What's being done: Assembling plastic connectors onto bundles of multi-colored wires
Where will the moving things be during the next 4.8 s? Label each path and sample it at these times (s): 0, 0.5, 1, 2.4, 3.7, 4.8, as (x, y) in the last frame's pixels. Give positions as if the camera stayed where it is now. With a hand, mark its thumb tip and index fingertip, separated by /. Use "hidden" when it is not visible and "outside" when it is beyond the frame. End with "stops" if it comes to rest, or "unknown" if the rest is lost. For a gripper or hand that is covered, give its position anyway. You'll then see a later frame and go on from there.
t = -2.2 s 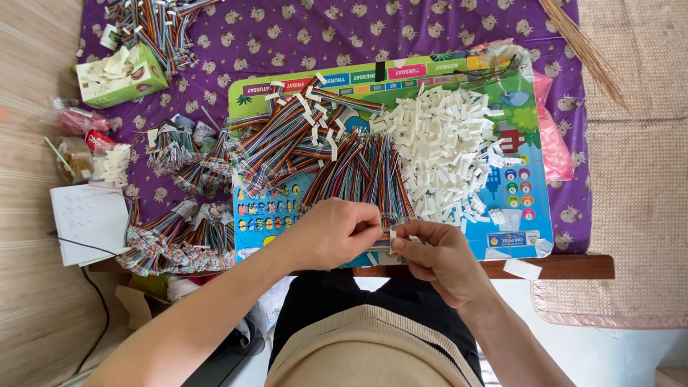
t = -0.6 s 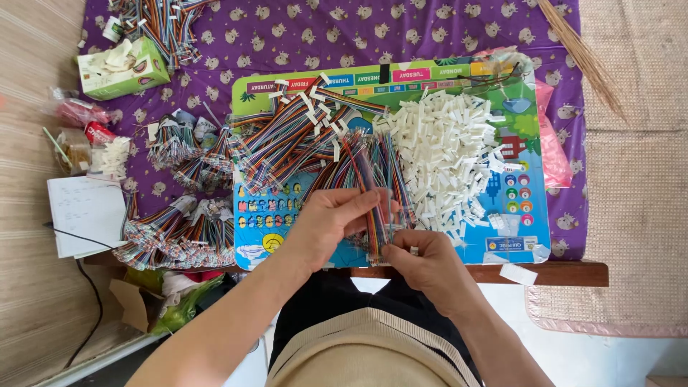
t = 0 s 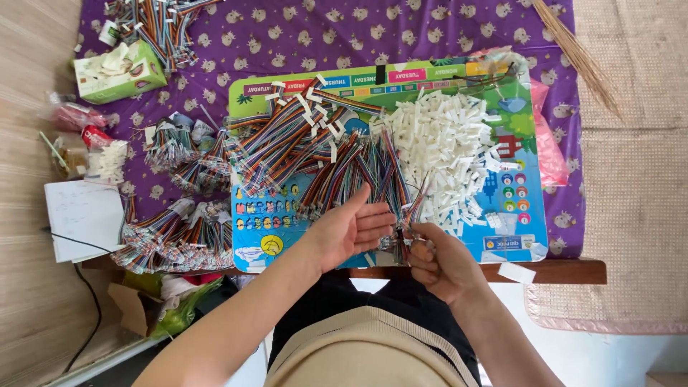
multi-colored wire bundle: (411, 215) (386, 189) (376, 205) (368, 271) (362, 272) (353, 260)
left hand: (366, 183)/(387, 206) (403, 225)/(414, 216) (375, 165)/(386, 172) (408, 240)/(403, 257) (398, 245)/(405, 248) (393, 247)/(397, 253)
right hand: (412, 226)/(406, 236) (399, 238)/(394, 247) (395, 260)/(412, 281) (406, 219)/(399, 220) (415, 210)/(389, 225) (403, 220)/(387, 213)

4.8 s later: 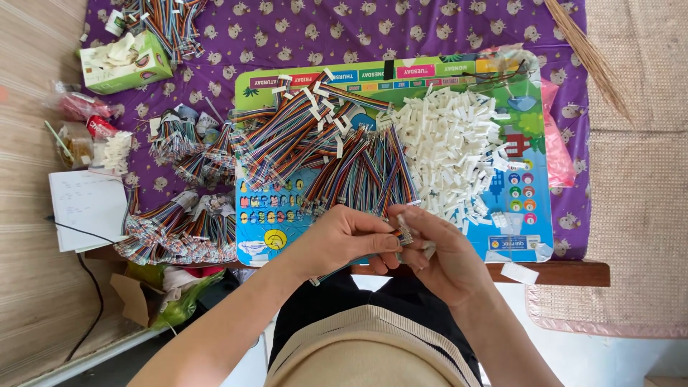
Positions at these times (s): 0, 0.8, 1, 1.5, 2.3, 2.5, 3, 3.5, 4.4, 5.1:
multi-colored wire bundle: (357, 256) (343, 260) (342, 262) (336, 264) (335, 257) (333, 251) (336, 237) (302, 176) hidden hidden
white plastic connector: (404, 230) (412, 247) (409, 248) (404, 246) (396, 248) (396, 242) (399, 235) (357, 155) hidden hidden
multi-colored wire bundle: hidden hidden hidden hidden hidden hidden hidden hidden (416, 185) (380, 245)
left hand: (398, 244)/(402, 250) (397, 258)/(398, 261) (397, 261)/(397, 265) (390, 261)/(392, 263) (380, 251)/(379, 270) (386, 246)/(381, 266) (382, 244)/(378, 254) (350, 168)/(349, 176) (423, 220)/(432, 215) (417, 206)/(415, 218)
right hand: (408, 217)/(392, 210) (420, 249)/(410, 238) (417, 253)/(407, 239) (409, 255)/(405, 244) (397, 257)/(397, 245) (395, 249)/(395, 243) (399, 239)/(399, 233) (434, 201)/(429, 210) (414, 226)/(414, 240) (419, 209)/(412, 221)

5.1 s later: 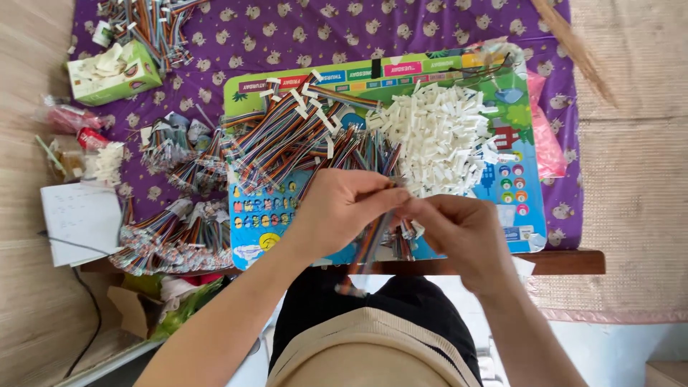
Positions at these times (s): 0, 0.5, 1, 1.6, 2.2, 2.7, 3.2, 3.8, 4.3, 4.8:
multi-colored wire bundle: (371, 239) (356, 264) (358, 263) (358, 263) (349, 266) (347, 261) (347, 261) (353, 255) (348, 253) (346, 273)
left hand: (405, 198)/(404, 210) (401, 235)/(404, 240) (396, 235)/(404, 234) (392, 233)/(398, 230) (394, 235)/(399, 237) (390, 230)/(392, 232) (396, 229)/(394, 242) (391, 225)/(394, 229) (389, 222)/(392, 227) (388, 257)/(392, 255)
right hand: (408, 201)/(403, 214) (393, 199)/(389, 199) (395, 194)/(387, 221) (409, 201)/(390, 221) (413, 196)/(390, 226) (414, 205)/(406, 259) (396, 211)/(375, 209) (397, 192)/(382, 223) (421, 197)/(381, 201) (403, 236)/(386, 220)

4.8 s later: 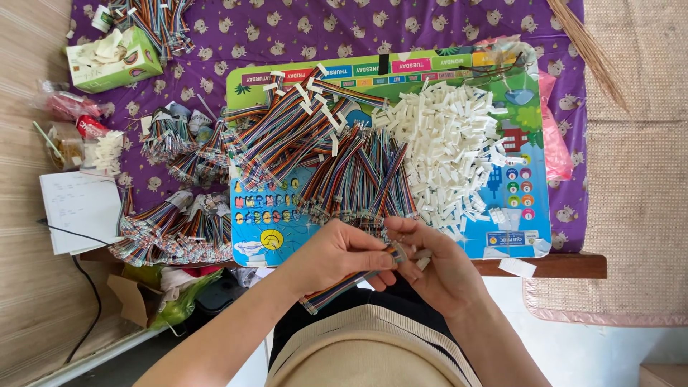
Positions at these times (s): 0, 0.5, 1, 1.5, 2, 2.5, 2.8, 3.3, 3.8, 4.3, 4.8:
multi-colored wire bundle: (350, 278) (343, 275) (325, 267) (324, 266) (323, 265) (323, 265) (322, 265) (323, 257) (322, 258) (323, 261) (325, 263)
white plastic connector: (423, 262) (394, 255) (394, 257) (396, 261) (395, 261) (393, 259) (394, 256) (393, 247) (390, 256) stops
left hand: (394, 265)/(398, 263) (383, 260)/(388, 267) (380, 272)/(371, 281) (377, 274)/(369, 282) (376, 271)/(366, 283) (379, 269)/(367, 281) (378, 268)/(365, 279) (377, 261)/(368, 270) (376, 263)/(365, 272) stops
right hand: (409, 241)/(392, 224) (394, 254)/(385, 239) (401, 261)/(393, 248) (402, 264)/(394, 251) (401, 264)/(393, 251) (400, 263)/(393, 250) (401, 258)/(396, 247) (398, 252)/(392, 245) (395, 262)/(389, 253) stops

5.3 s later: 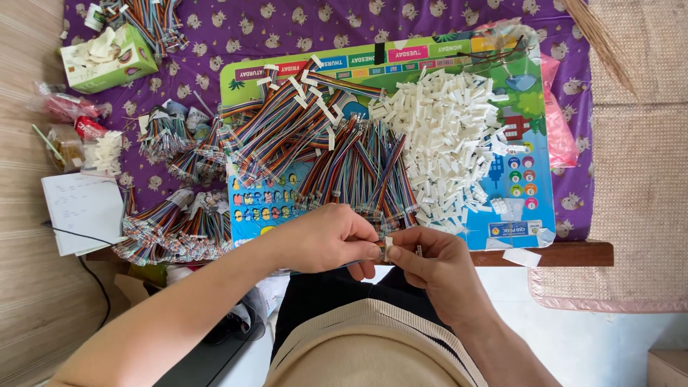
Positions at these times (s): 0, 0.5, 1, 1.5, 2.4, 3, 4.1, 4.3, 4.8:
multi-colored wire bundle: (325, 258) (326, 255) (324, 256) (321, 256) (323, 249) (322, 246) (329, 233) (324, 237) (321, 238)
white plastic connector: (388, 246) (386, 242) (387, 247) (383, 250) (387, 241) (387, 243) (393, 236) (386, 235) (385, 232)
left hand: (380, 256)/(374, 273) (381, 245)/(371, 264) (377, 247)/(369, 264) (371, 254)/(361, 274) (376, 248)/(372, 263) (371, 245)/(360, 246) (371, 241)/(363, 245) (372, 241)/(359, 245) (365, 244)/(352, 247)
right hand: (390, 250)/(388, 243) (389, 246)/(386, 241) (390, 252)/(386, 243) (384, 255)/(384, 246) (391, 247)/(388, 239) (389, 249)/(386, 239) (395, 238)/(395, 234) (387, 238)/(388, 234) (386, 237)/(385, 231)

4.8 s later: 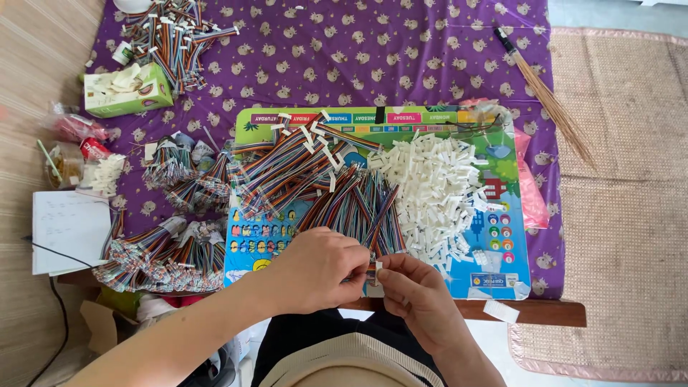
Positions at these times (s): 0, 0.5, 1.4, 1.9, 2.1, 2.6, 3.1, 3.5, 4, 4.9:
multi-colored wire bundle: (319, 270) (322, 268) (323, 266) (327, 264) (327, 273) (333, 266) (332, 269) (329, 267) (339, 260) (294, 198)
white plastic connector: (378, 270) (381, 271) (381, 272) (381, 276) (379, 277) (387, 280) (388, 276) (384, 272) (392, 267) (343, 180)
left hand: (361, 278)/(348, 280) (367, 274)/(355, 275) (368, 267)/(359, 275) (368, 275)/(358, 278) (366, 277)/(363, 280) (375, 283)/(365, 276) (379, 277)/(363, 283) (370, 276)/(356, 283) (374, 269)/(380, 268) (334, 192)/(330, 193)
right hand: (380, 274)/(379, 269) (384, 277)/(379, 268) (384, 278)/(380, 270) (382, 282)/(379, 272) (378, 281)/(378, 276) (390, 284)/(385, 275) (389, 281)/(388, 275) (384, 277)/(383, 272) (395, 272)/(391, 266) (404, 249)/(396, 248)

